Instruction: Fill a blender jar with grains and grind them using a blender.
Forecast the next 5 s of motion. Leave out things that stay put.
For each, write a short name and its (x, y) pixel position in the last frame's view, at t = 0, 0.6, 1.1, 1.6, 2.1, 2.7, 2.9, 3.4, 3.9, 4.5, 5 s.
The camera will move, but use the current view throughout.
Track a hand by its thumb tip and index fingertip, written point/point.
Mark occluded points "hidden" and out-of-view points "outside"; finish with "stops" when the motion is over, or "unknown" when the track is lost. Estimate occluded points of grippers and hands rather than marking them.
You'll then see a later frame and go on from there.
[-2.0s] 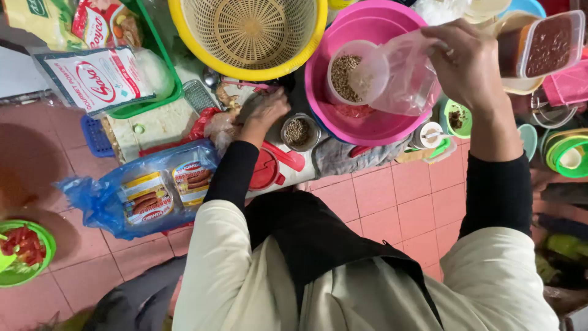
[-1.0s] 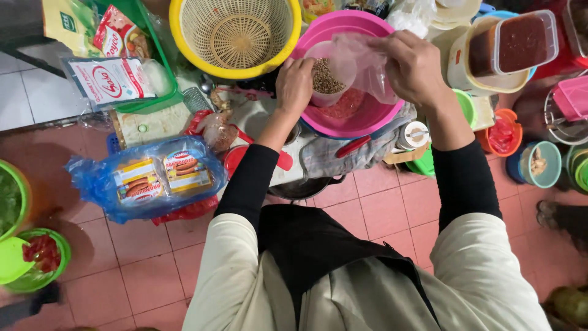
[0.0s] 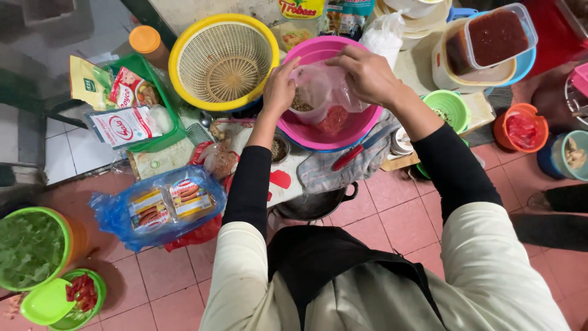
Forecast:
clear plastic bag: (327, 86) (330, 77) (252, 124) (16, 218) (131, 216) (194, 170) (180, 169) hidden hidden hidden hidden
small clear blender jar: (278, 149) (278, 149) (278, 149) (278, 149) (278, 149) (278, 149) (278, 149) (278, 149) (278, 137) (263, 149) (257, 145)
left hand: (291, 82)/(298, 56) (283, 88)/(270, 67) (212, 124)/(209, 111) outside (115, 223)/(113, 222) (197, 181)/(195, 173) (197, 175)/(195, 166) (137, 201)/(138, 191) (173, 164)/(160, 146) (277, 164)/(264, 142) (273, 158)/(256, 139)
right hand: (350, 73)/(330, 63) (373, 68)/(357, 52) (294, 122)/(288, 104) (132, 222)/(118, 196) (153, 272)/(150, 268) (198, 276)/(198, 271) (201, 274)/(201, 269) (248, 252)/(251, 248) (261, 148)/(292, 128) (258, 178)/(280, 140) (383, 155)/(390, 149)

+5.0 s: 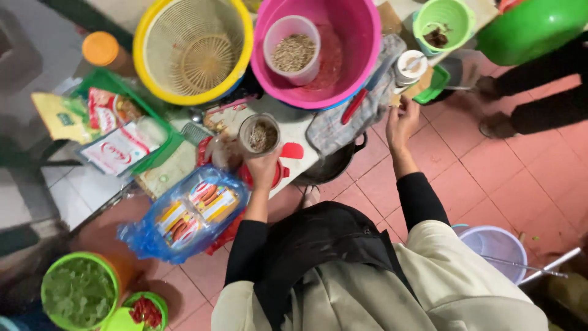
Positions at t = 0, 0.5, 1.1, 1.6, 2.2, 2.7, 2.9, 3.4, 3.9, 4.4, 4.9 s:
small clear blender jar: (260, 136) (281, 144) (284, 152) (291, 148) (304, 144) (294, 143) (284, 143) (279, 136) (278, 146) (283, 147) (281, 169)
white blender blade lid: (412, 65) (412, 65) (412, 65) (412, 65) (412, 65) (412, 65) (412, 65) (414, 75) (276, 135) (276, 140) (278, 160)
left hand: (282, 146)/(258, 131) (297, 155)/(261, 134) (301, 165)/(263, 142) (307, 163)/(274, 138) (319, 156)/(288, 130) (312, 157)/(280, 128) (304, 154)/(270, 130) (293, 143)/(258, 128) (291, 155)/(258, 138) (295, 163)/(260, 137) (278, 175)/(285, 139)
right hand: (392, 104)/(398, 95) (286, 148)/(279, 140) (285, 153)/(284, 149) (295, 152)/(290, 144) (302, 146)/(306, 139) (385, 133)/(394, 128) (399, 93)/(432, 66) (397, 89)/(433, 61) (289, 149)/(260, 137) (275, 148)/(261, 120) (283, 164)/(263, 140)

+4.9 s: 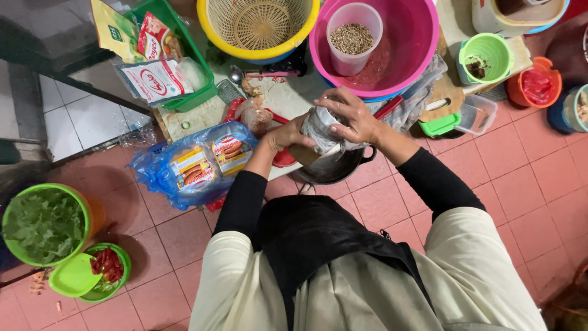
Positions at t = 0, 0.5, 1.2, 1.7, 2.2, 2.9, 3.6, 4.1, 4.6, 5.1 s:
small clear blender jar: (308, 145) (308, 116) (315, 109) (305, 121) (292, 133) (200, 129) (127, 156) (196, 138) (307, 132) (486, 208)
white blender blade lid: (326, 124) (334, 98) (338, 92) (325, 103) (307, 116) (197, 103) (114, 130) (200, 110) (332, 114) (520, 215)
translucent plastic cup of grains: (354, 37) (354, 37) (354, 37) (354, 37) (351, 36) (314, 87) (304, 88) stops
left hand: (313, 144)/(325, 114) (305, 113)/(297, 97) (294, 97)/(298, 97) (284, 109)/(297, 106) (269, 126)/(286, 122) (166, 134)/(182, 111) (92, 167)/(107, 142) (160, 134)/(182, 117) (280, 120)/(298, 113) (483, 189)/(488, 188)
right hand: (331, 128)/(318, 102) (340, 93)/(339, 74) (349, 79)/(337, 58) (349, 81)/(345, 69) (371, 35)/(376, 35) (341, 85)/(332, 82) (310, 128)/(313, 123) (293, 165)/(291, 158) (331, 167)/(334, 154) (549, 236)/(568, 212)

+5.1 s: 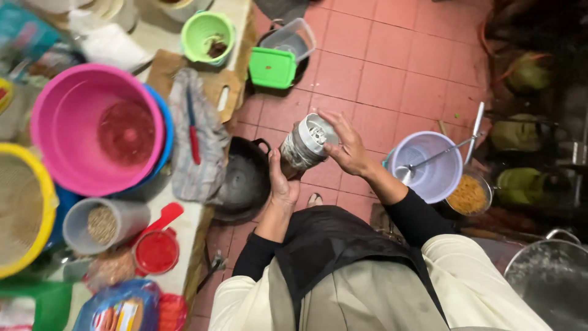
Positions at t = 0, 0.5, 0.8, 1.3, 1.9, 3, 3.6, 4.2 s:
small clear blender jar: (297, 154) (377, 75) (407, 27) (488, 12) outside outside outside outside
white blender blade lid: (317, 134) (399, 66) (428, 21) (511, 15) outside outside outside outside
left hand: (273, 150)/(285, 137) (353, 69)/(358, 73) (384, 16)/(393, 28) outside/(471, 12) outside outside outside outside
right hand: (323, 145)/(321, 110) (406, 57)/(411, 37) (440, 4)/outside outside outside outside outside outside

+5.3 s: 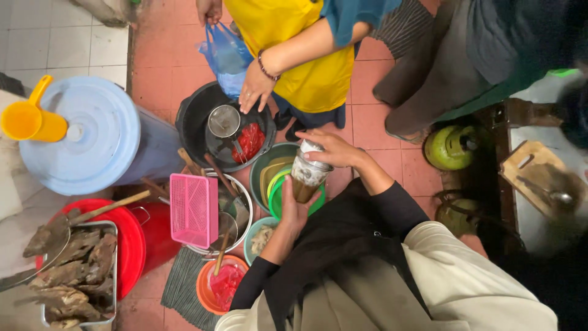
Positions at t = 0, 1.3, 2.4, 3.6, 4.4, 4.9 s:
small clear blender jar: (307, 178) outside outside outside outside outside
white blender blade lid: (313, 153) outside outside outside outside outside
left hand: (282, 178)/(294, 172) outside outside outside outside outside
right hand: (308, 160)/(295, 134) outside outside outside outside outside

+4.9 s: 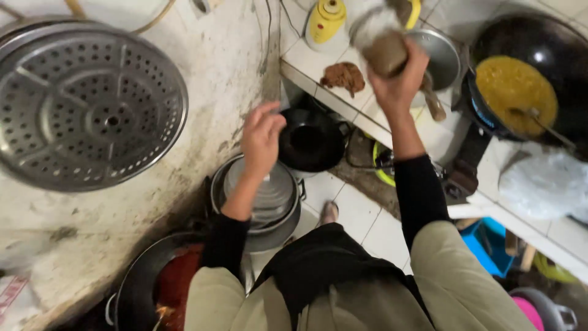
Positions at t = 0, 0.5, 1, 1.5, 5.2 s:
small clear blender jar: (385, 50) outside outside outside hidden
white blender blade lid: (372, 23) outside outside outside hidden
left hand: (280, 121)/(280, 121) outside outside outside (305, 47)/(300, 13)
right hand: (370, 62)/(406, 40) outside outside outside (308, 12)/(308, 3)

